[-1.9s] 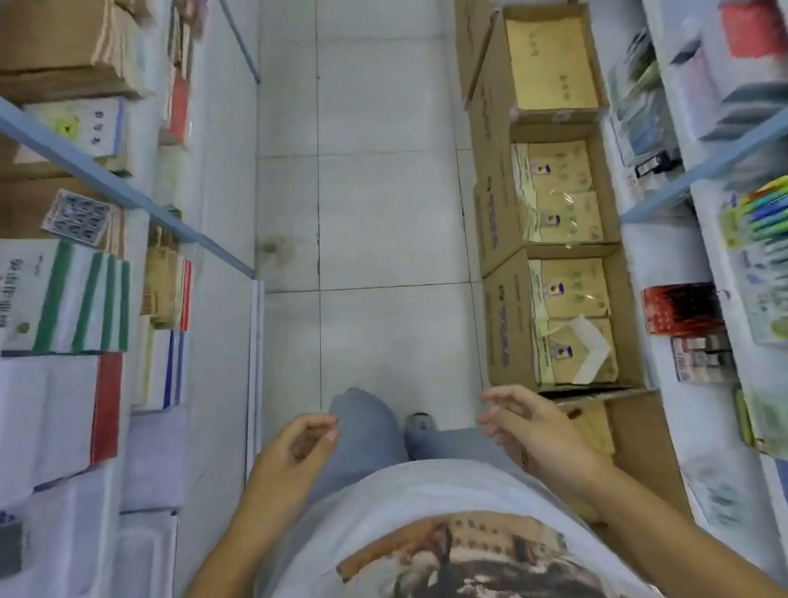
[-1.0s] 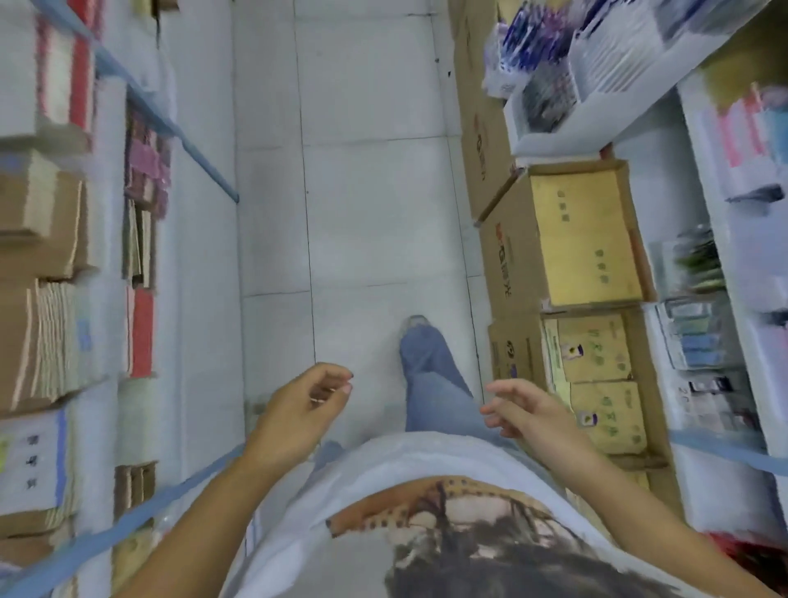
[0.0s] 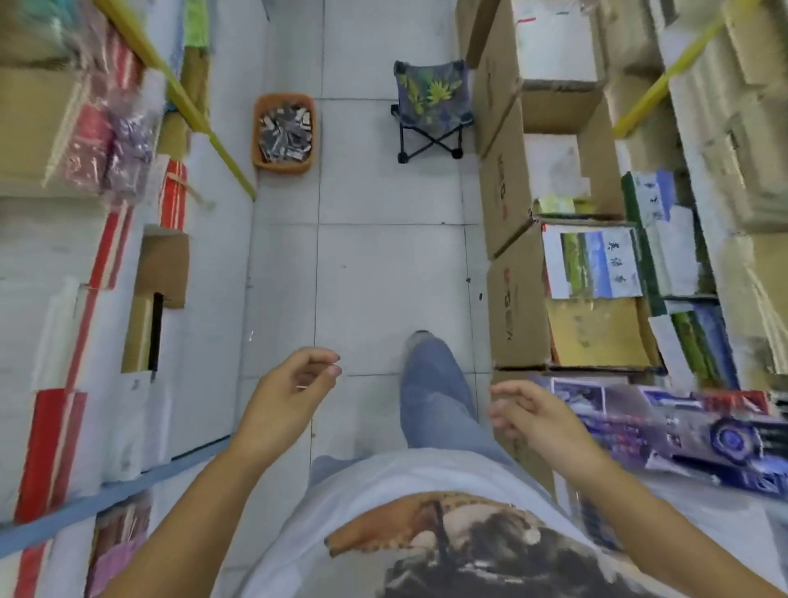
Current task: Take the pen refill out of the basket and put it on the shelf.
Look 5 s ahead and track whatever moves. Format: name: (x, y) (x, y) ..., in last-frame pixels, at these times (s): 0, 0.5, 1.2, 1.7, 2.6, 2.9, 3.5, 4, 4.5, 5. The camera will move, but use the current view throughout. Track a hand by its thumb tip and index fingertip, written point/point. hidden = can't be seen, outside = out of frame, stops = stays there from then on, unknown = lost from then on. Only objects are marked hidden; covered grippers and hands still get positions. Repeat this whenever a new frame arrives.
pencil lead refill case with grey cap: hidden hidden hidden hidden hidden hidden hidden hidden (227, 42) outside
pencil lead refill case with white cap: hidden hidden hidden hidden hidden hidden hidden hidden (236, 52) (211, 18)
bunch of clear lead refill cases: hidden hidden hidden hidden (279, 106) (279, 106) (285, 116) (268, 102) (244, 36) (222, 5)
left hand: (335, 370)/(340, 364) (284, 153)/(287, 146) outside outside (273, 87)/(268, 90) (293, 124)/(280, 139) (291, 138)/(288, 145) (272, 125)/(272, 129) (234, 51)/(229, 56) (205, 9)/(196, 16)
right hand: (498, 405)/(489, 396) (425, 97)/(413, 94) outside outside (271, 54)/(268, 60) (295, 108)/(282, 110) (299, 125)/(289, 122) (277, 112)/(276, 114) (237, 42)/(236, 52) outside

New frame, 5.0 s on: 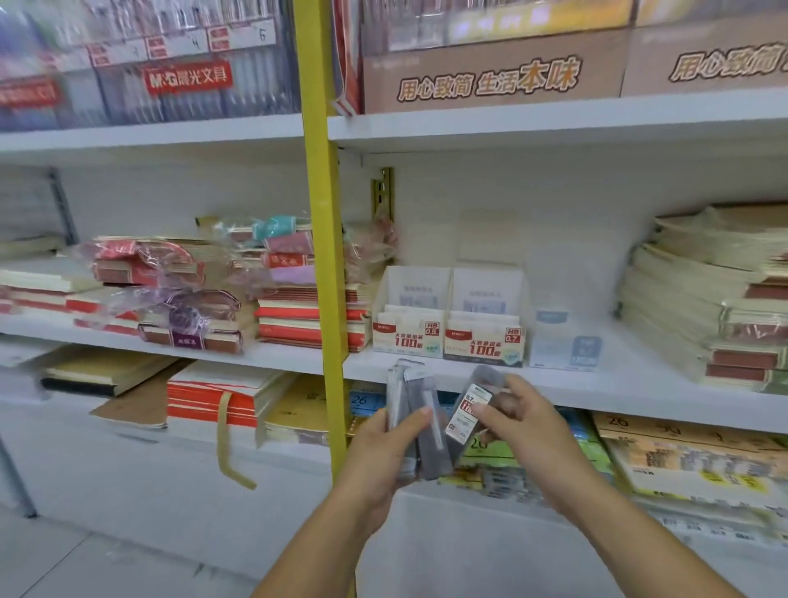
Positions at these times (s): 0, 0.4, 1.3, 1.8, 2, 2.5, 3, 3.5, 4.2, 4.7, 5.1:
pencil lead refill case with grey cap: (469, 413) (411, 258) (455, 286) hidden hidden hidden (434, 273) (434, 273) (434, 273) (434, 273) hidden
pencil lead refill case with white cap: (430, 425) (374, 337) (413, 320) (420, 318) (426, 318) (439, 301) (406, 260) (398, 290) (396, 282) stops
pencil lead refill case with grey cap: hidden hidden hidden hidden hidden hidden hidden (368, 317) (412, 313) (416, 323) (465, 275)
bunch of clear lead refill cases: (404, 417) (356, 327) (393, 307) (401, 304) (406, 306) (396, 311) (359, 315) (349, 317) (361, 318) (357, 313) (389, 315)
left hand: (429, 407)/(420, 398) (375, 327)/(372, 325) (412, 308)/(412, 307) (422, 309)/(423, 305) (414, 306)/(425, 312) (421, 326)/(414, 314) (372, 326)/(379, 329) (369, 321)/(374, 317) (392, 323)/(388, 322) (378, 310)/(383, 315) (396, 320)/(405, 310)
right hand: (469, 401)/(469, 379) (429, 251)/(429, 242) (460, 279)/(460, 273) (428, 289)/(418, 276) (432, 294)/(422, 287) (447, 280)/(447, 270) (411, 244)/(413, 236) (399, 260)/(395, 253) (415, 297)/(412, 287) (417, 325)/(388, 281) (470, 261)/(471, 242)

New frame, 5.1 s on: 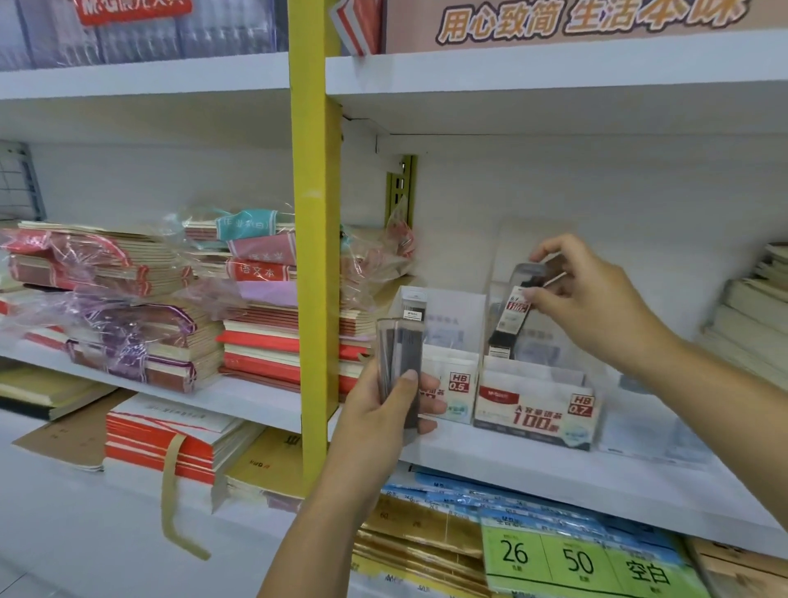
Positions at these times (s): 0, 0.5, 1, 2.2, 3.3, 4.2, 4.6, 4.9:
pencil lead refill case with grey cap: (513, 311) (502, 334) hidden hidden hidden hidden hidden hidden
pencil lead refill case with grey cap: hidden (421, 374) (457, 374) (508, 319) (508, 324) hidden hidden hidden
bunch of clear lead refill cases: (400, 367) (406, 371) (414, 382) (409, 370) (459, 394) (505, 322) (502, 333) (502, 333)
left hand: (410, 370)/(423, 355) (424, 373)/(431, 354) (442, 386)/(450, 375) (417, 366)/(429, 361) (424, 395)/(408, 366) (493, 408)/(495, 367) (488, 432)/(496, 388) outside
right hand: (521, 290)/(527, 265) (506, 302)/(502, 283) (467, 352)/(461, 343) (509, 307)/(507, 275) (492, 401)/(469, 358) (504, 308)/(507, 286) (558, 312)/(541, 301) outside

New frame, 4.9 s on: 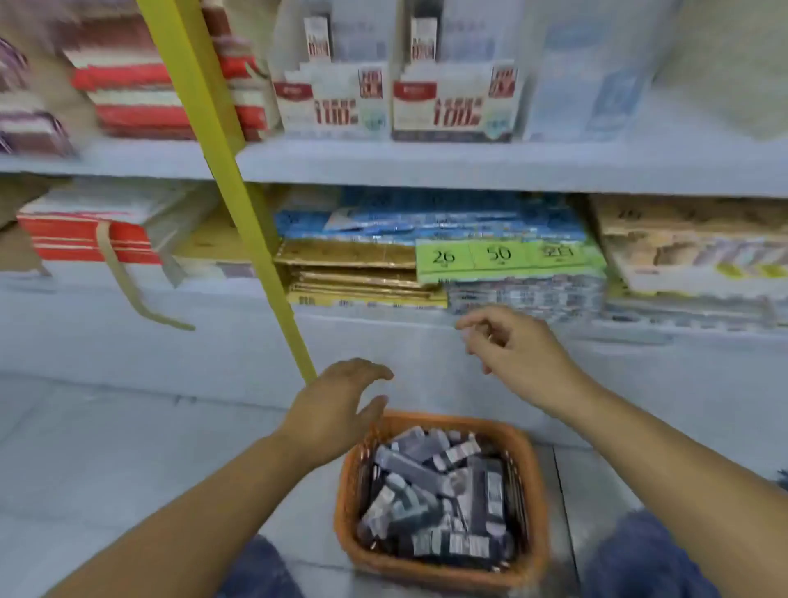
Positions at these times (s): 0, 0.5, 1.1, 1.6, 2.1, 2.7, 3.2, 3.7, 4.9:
pencil lead refill case with grey cap: hidden hidden (476, 497) (468, 500) (479, 483) (438, 364) (415, 170) (469, 163) outside
pencil lead refill case with white cap: hidden hidden hidden hidden hidden hidden (414, 302) (357, 252) (356, 106)
bunch of clear lead refill cases: hidden (404, 508) (407, 527) (412, 531) (404, 524) (398, 383) (357, 250) (321, 239) (315, 80)
left hand: (386, 393)/(392, 371) (410, 521)/(388, 477) (409, 526)/(380, 501) (414, 535)/(385, 501) (399, 533)/(390, 524) (414, 398)/(411, 389) (420, 281)/(411, 259) (364, 257)/(354, 234) (361, 107)/(335, 71)
right hand: (463, 329)/(453, 331) (465, 503)/(497, 460) (462, 511)/(491, 461) (464, 515)/(472, 492) (466, 485)/(470, 469) (423, 372)/(422, 362) (386, 205)/(387, 186) (442, 185)/(424, 164) outside

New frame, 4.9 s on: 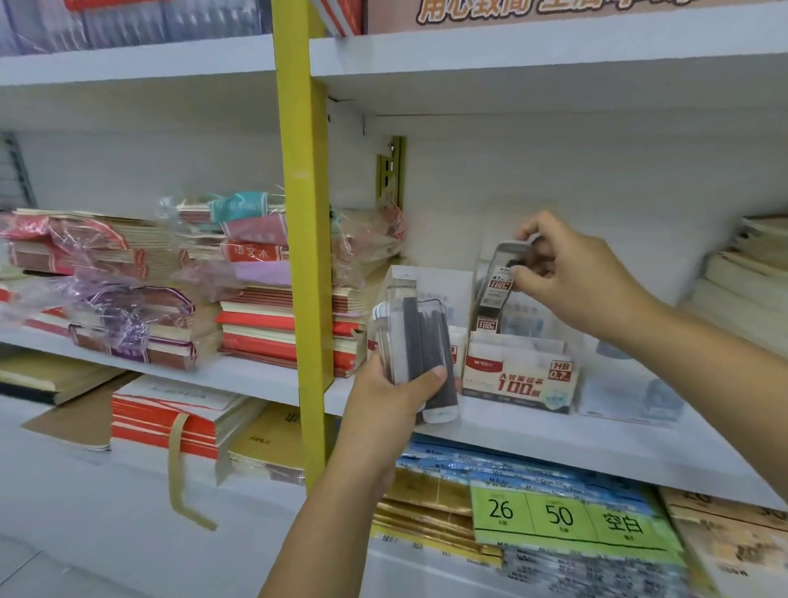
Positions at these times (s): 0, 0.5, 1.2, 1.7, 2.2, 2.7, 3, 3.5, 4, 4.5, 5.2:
pencil lead refill case with grey cap: (499, 281) (498, 284) (515, 303) stops
pencil lead refill case with white cap: (435, 364) (444, 365) (454, 363) (481, 360) (462, 383) (475, 374) (483, 384) (404, 267) (396, 295) stops
pencil lead refill case with white cap: hidden hidden hidden hidden hidden hidden hidden hidden hidden (406, 350) (420, 253)
bunch of clear lead refill cases: (406, 345) (414, 347) (423, 342) (427, 349) (389, 352) (362, 350) (371, 333) (349, 339) (350, 345) (337, 350) (320, 334)
left hand: (440, 366)/(421, 336) (446, 368)/(434, 340) (460, 368)/(447, 341) (475, 378)/(469, 353) (423, 375)/(415, 349) (393, 359)/(385, 335) (404, 341)/(397, 316) (369, 355)/(358, 335) (373, 363)/(368, 341) (378, 368)/(372, 350) (349, 334)/(357, 343)
right hand: (507, 269)/(512, 245) (508, 268)/(507, 238) (523, 275)/(517, 258) (483, 326)/(479, 304) (485, 331)/(493, 330) (487, 371)/(499, 347) (478, 391)/(453, 306) (404, 257)/(397, 226) (400, 269)/(390, 255) (416, 321)/(413, 318) (423, 242)/(426, 205)

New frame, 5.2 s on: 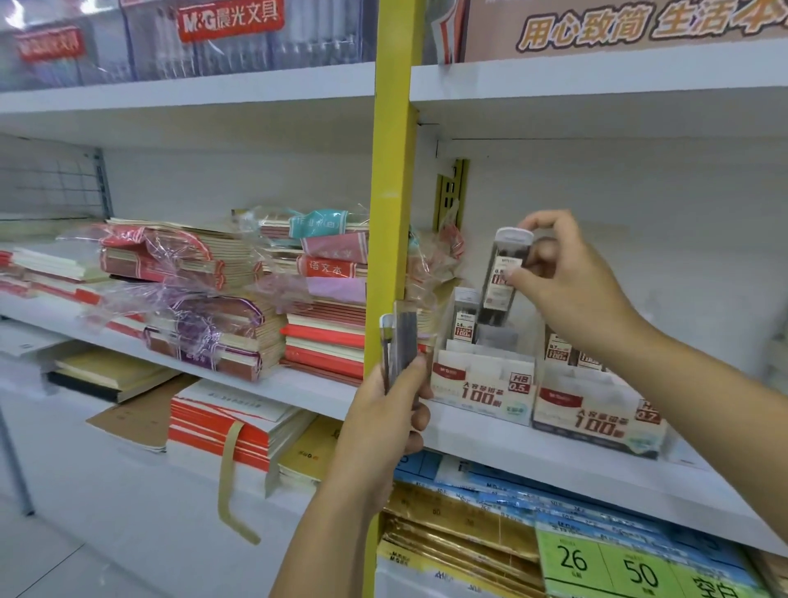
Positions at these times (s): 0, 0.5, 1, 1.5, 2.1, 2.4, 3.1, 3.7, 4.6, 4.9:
pencil lead refill case with white cap: (502, 279) (471, 314) (466, 321) (466, 321) (466, 321) hidden hidden hidden hidden hidden
pencil lead refill case with white cap: (405, 345) (416, 352) (484, 378) (501, 410) (465, 290) (460, 307) (464, 312) stops
pencil lead refill case with white cap: hidden hidden (445, 382) (418, 371) (410, 359) (407, 364) (451, 377) (495, 309) hidden hidden
bunch of clear lead refill cases: (393, 355) (395, 362) (435, 374) (403, 368) (392, 357) (387, 362) (422, 367) (423, 366) (492, 310) (502, 310)
left hand: (422, 357)/(429, 367) (427, 371)/(427, 362) (494, 403)/(479, 389) (463, 393)/(451, 382) (412, 366)/(427, 358) (407, 362)/(421, 353) (449, 364)/(464, 359) (428, 366)/(446, 372) (476, 362)/(475, 339) (494, 388)/(480, 332)
right hand: (503, 267)/(515, 230) (469, 312)/(467, 291) (471, 338)/(462, 336) (500, 404)/(488, 376) (469, 282)/(472, 257) (466, 295)/(469, 273) (452, 337)/(446, 320) (494, 290)/(496, 271) (509, 278)/(507, 259) (511, 287)/(505, 272)

